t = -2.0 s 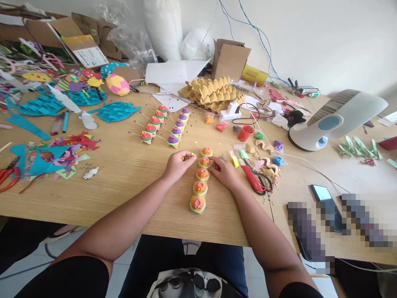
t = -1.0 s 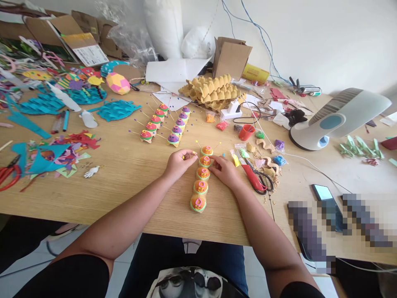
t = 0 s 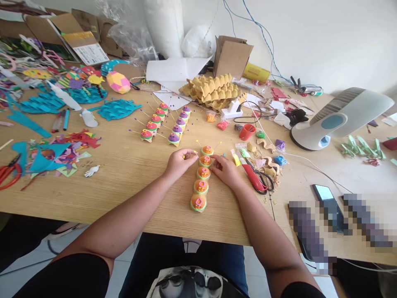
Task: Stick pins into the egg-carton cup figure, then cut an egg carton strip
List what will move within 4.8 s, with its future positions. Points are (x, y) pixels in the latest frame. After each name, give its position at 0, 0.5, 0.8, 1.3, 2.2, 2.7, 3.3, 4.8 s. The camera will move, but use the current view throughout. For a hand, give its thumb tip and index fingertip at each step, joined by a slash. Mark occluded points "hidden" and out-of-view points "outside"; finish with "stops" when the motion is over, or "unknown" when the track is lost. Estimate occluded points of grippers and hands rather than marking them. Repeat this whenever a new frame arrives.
left hand: (197, 156)/(196, 154) (198, 156)/(197, 154) (198, 157)/(197, 153) (188, 149)/(186, 148) (206, 176)/(218, 165) (160, 134)/(156, 134) (136, 135)/(139, 133) (133, 143)/(134, 139)
right hand: (211, 168)/(208, 157) (211, 168)/(208, 157) (211, 167)/(208, 157) (212, 165)/(210, 156) (207, 172)/(205, 178) (214, 164)/(215, 163) (218, 161)/(214, 156) (217, 160)/(213, 155)

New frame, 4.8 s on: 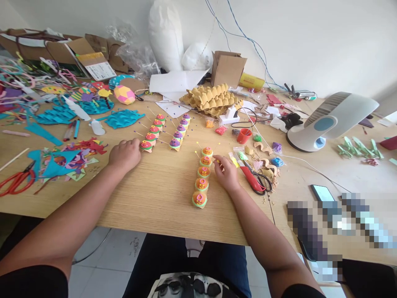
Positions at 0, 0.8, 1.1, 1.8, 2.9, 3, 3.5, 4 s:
left hand: (137, 149)/(138, 145) (156, 147)/(156, 146) (156, 147)/(156, 147) (160, 152)/(163, 152) (198, 169)/(196, 174) (197, 169)/(196, 175) (179, 153)/(181, 159) (188, 161)/(189, 165)
right hand: (216, 163)/(212, 157) (216, 162)/(212, 157) (216, 162)/(212, 157) (216, 162)/(212, 157) (207, 174)/(207, 174) (206, 174)/(207, 175) (213, 170)/(215, 174) (259, 154)/(259, 159)

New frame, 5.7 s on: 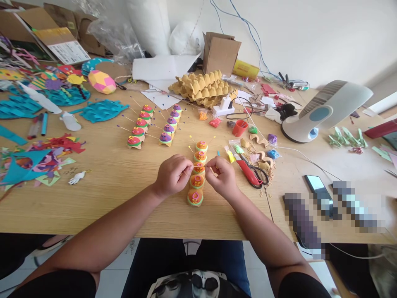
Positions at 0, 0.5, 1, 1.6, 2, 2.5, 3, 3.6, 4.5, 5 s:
left hand: (191, 167)/(190, 172) (186, 164)/(186, 169) (186, 164)/(188, 168) (192, 167)/(192, 170) (194, 169)/(197, 169) (187, 165)/(193, 164) (192, 169)/(197, 161) (194, 172)/(203, 166) (193, 169)/(197, 165) (182, 155)/(183, 160)
right hand: (206, 168)/(207, 171) (224, 157)/(222, 159) (252, 146)/(251, 154) (205, 164)/(204, 166) (201, 167)/(200, 170) (223, 154)/(222, 156) (200, 173)/(203, 167) (196, 174)/(197, 177) (200, 167)/(201, 172) (226, 152)/(223, 154)

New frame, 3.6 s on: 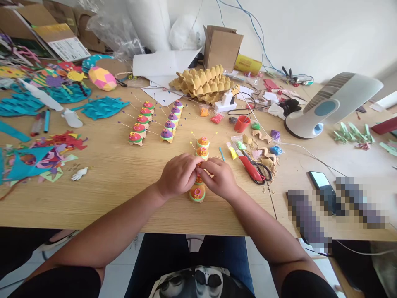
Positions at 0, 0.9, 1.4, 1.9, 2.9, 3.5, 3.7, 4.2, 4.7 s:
yellow-headed pin: hidden hidden hidden hidden (221, 149) (212, 157) (211, 160) (212, 166) (212, 171)
left hand: (196, 168)/(205, 162) (195, 165)/(199, 161) (184, 151)/(184, 156) (181, 153)/(180, 161) (222, 146)/(225, 145) (206, 163)/(209, 155) (209, 164)/(210, 154) (212, 168)/(214, 162) (213, 173)/(211, 169)
right hand: (198, 169)/(198, 173) (202, 163)/(203, 168) (228, 148)/(226, 150) (219, 154)/(220, 157) (228, 151)/(222, 146) (216, 152)/(214, 152) (217, 159)/(217, 157) (214, 167)/(211, 165) (214, 168)/(214, 170)

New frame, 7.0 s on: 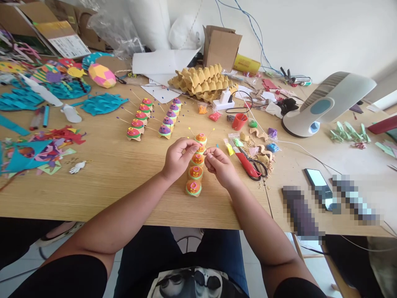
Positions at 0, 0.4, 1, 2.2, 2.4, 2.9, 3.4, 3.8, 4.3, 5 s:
yellow-headed pin: (204, 151) (204, 154) (204, 154) (204, 155) (205, 155) (215, 152) (211, 149) stops
right hand: (207, 153)/(206, 155) (204, 156)/(205, 157) (207, 154)/(206, 157) (203, 156)/(204, 158) (204, 156)/(205, 159) (219, 143)/(217, 148) (214, 146)/(213, 148) stops

